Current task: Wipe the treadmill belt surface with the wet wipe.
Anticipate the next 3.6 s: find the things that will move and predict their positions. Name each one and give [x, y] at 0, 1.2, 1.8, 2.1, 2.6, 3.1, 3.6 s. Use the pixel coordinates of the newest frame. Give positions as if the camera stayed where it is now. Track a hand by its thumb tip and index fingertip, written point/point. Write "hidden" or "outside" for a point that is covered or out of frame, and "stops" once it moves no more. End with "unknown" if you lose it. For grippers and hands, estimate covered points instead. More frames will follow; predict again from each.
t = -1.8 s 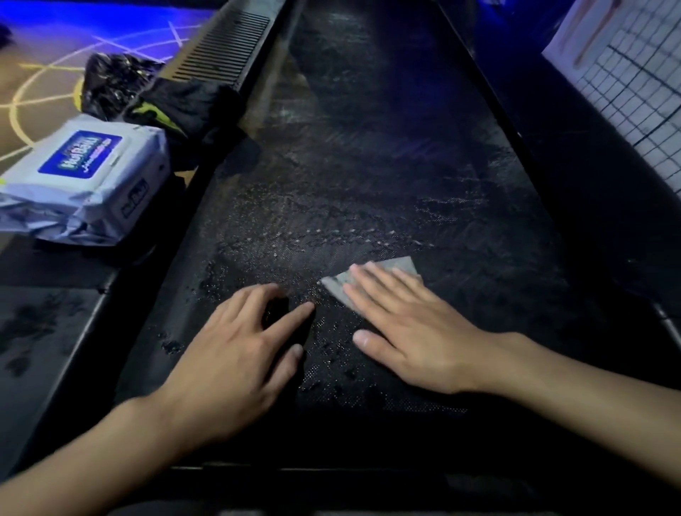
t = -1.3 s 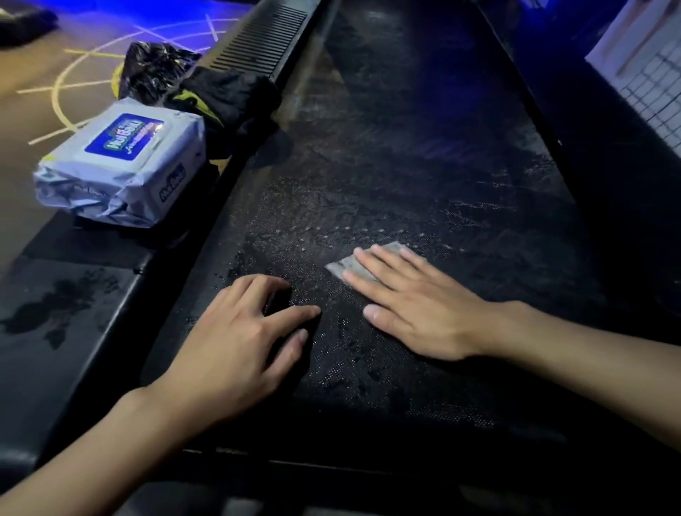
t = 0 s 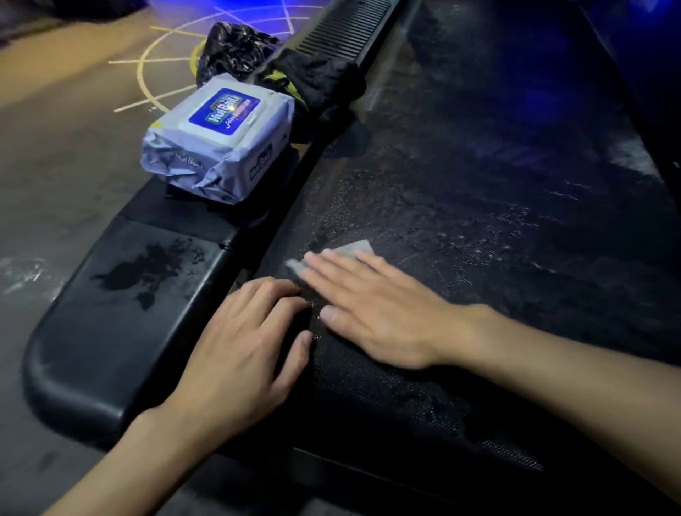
thin white wet wipe: [332, 260] [286, 284] [362, 289] [392, 308] [462, 319] [550, 316] [678, 369]
left hand: [307, 333]/[301, 307] [276, 367]/[266, 341] [304, 360]/[301, 325] [337, 363]/[338, 346] [398, 383]/[401, 342] [438, 381]/[422, 349] [482, 408]/[472, 365]
right hand: [323, 310]/[301, 257] [287, 344]/[265, 284] [356, 366]/[335, 294] [388, 391]/[363, 316] [447, 404]/[424, 321] [525, 385]/[513, 306] [643, 423]/[632, 341]

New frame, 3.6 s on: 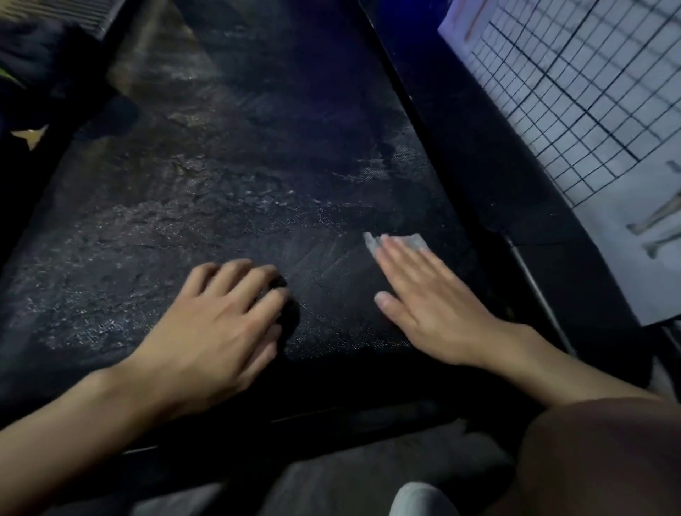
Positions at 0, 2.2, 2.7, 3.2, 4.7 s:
thin white wet wipe: [395, 246] [259, 231] [347, 195] [179, 169] [329, 101]
left hand: [274, 332]/[271, 301] [189, 201]/[188, 231] [198, 235]/[210, 238] [146, 222]/[142, 207] [229, 138]/[213, 130]
right hand: [378, 292]/[375, 237] [220, 261]/[233, 215] [306, 207]/[340, 176] [161, 193]/[155, 143] [308, 109]/[320, 86]

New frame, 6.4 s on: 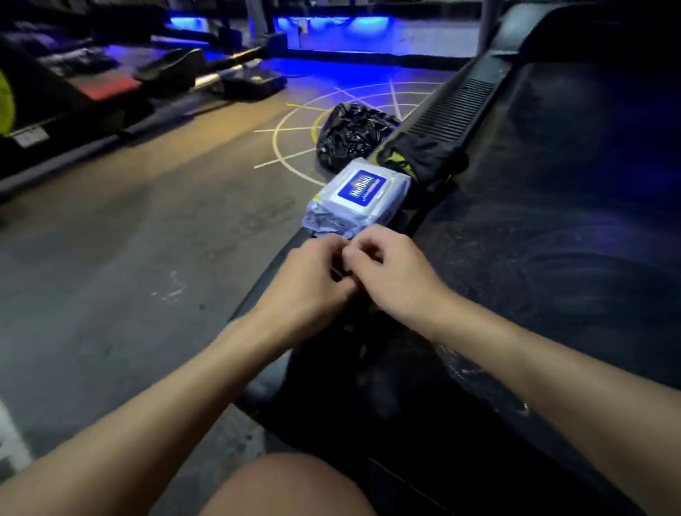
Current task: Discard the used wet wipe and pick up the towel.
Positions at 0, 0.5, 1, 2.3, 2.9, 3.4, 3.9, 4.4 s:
thin white wet wipe: [450, 318] [316, 316] [308, 311] [308, 311] [308, 311] hidden hidden hidden
black towel with yellow-green patch: [419, 156] [419, 156] [437, 159] outside hidden outside outside outside
left hand: [363, 278]/[363, 261] [305, 269]/[325, 239] [421, 153]/[421, 160] outside unknown
right hand: [343, 252]/[345, 254] [306, 303]/[300, 268] [431, 185]/[431, 183] outside unknown

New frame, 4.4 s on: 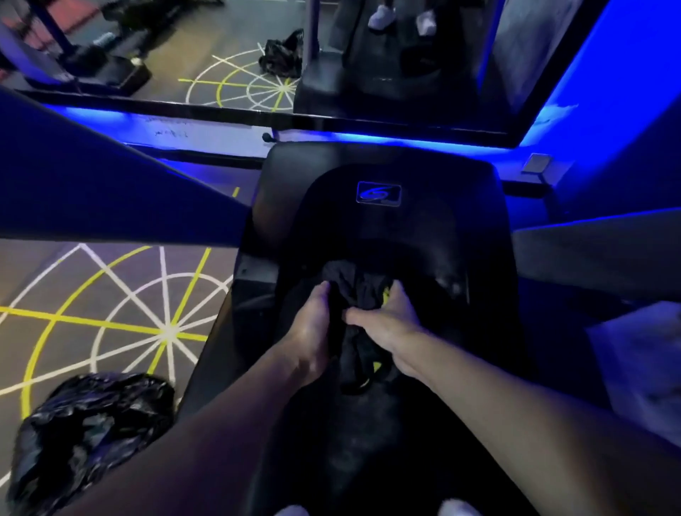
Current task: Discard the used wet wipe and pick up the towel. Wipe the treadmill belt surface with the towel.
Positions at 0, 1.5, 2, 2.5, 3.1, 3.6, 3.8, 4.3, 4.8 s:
black towel with yellow-green patch: [360, 319] [355, 260] [434, 277] [421, 298] [376, 288] [306, 287] [309, 287] [314, 285] [334, 283]
left hand: [330, 283]/[366, 299] [337, 315]/[334, 279] [331, 312]/[346, 279] [343, 316]/[327, 288] [312, 301]/[315, 295] [301, 304]/[298, 292] [301, 302]/[301, 282] [295, 307]/[296, 297] [325, 308]/[313, 292]
right hand: [343, 313]/[371, 294] [347, 272]/[338, 251] [429, 288]/[427, 263] [413, 290]/[429, 274] [370, 281]/[384, 267] [301, 280]/[311, 258] [304, 277]/[337, 264] [300, 282]/[308, 269] [330, 282]/[328, 273]

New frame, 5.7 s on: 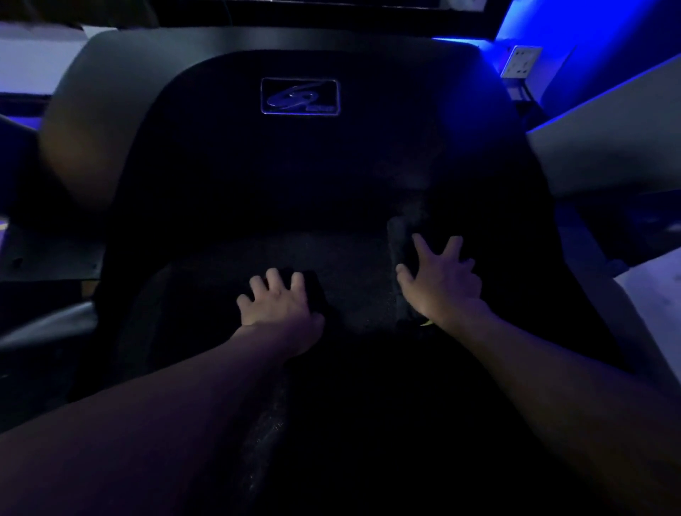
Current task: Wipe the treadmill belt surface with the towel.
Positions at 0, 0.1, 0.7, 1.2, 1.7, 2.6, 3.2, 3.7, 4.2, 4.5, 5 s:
black towel with yellow-green patch: [420, 271] [412, 272] [269, 269] [170, 283] [266, 276] [434, 287] [314, 289] [147, 311] [183, 311] [299, 290] [463, 299]
left hand: [321, 311]/[296, 280] [300, 308]/[289, 278] [165, 340]/[179, 323] [140, 368]/[141, 364] [237, 356]/[244, 348] [312, 345]/[330, 312] [191, 370]/[221, 337] [99, 414]/[108, 377] [174, 400]/[178, 370] [262, 371]/[271, 345] [380, 417]/[366, 326]
right hand: [400, 263]/[418, 232] [390, 265]/[410, 235] [247, 270]/[265, 240] [147, 300]/[164, 259] [248, 291]/[242, 259] [415, 287]/[426, 254] [298, 291]/[312, 257] [125, 335]/[149, 282] [175, 319]/[162, 297] [282, 308]/[269, 275] [451, 314]/[439, 270]

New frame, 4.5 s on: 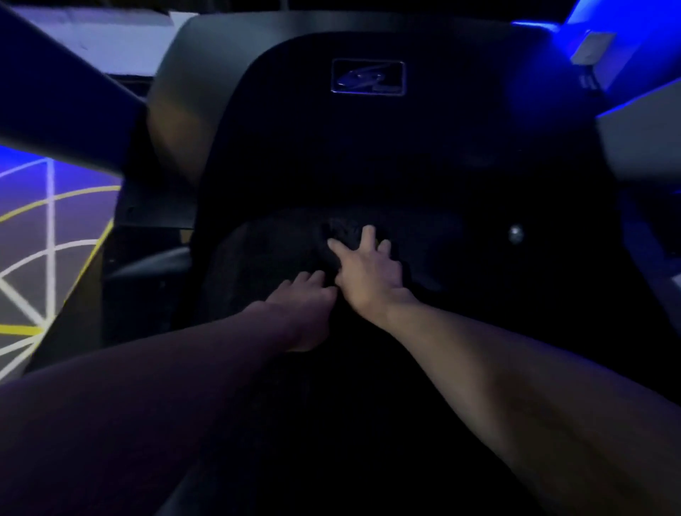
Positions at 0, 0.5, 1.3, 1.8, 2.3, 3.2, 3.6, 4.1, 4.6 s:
black towel with yellow-green patch: [356, 253] [512, 273] [507, 288] [478, 296] [331, 280] [238, 281] [359, 281] [524, 325] [493, 323]
left hand: [325, 316]/[331, 297] [427, 368]/[417, 290] [423, 382]/[417, 295] [367, 376]/[359, 308] [250, 358]/[262, 322] [241, 380]/[224, 338] [329, 356]/[322, 330] [437, 365]/[418, 335] [373, 364]/[390, 332]
right hand: [341, 268]/[330, 238] [499, 287]/[490, 244] [489, 299]/[494, 261] [452, 295]/[470, 263] [313, 290]/[324, 254] [226, 296]/[215, 271] [342, 300]/[333, 266] [504, 325]/[504, 284] [462, 321]/[479, 284]

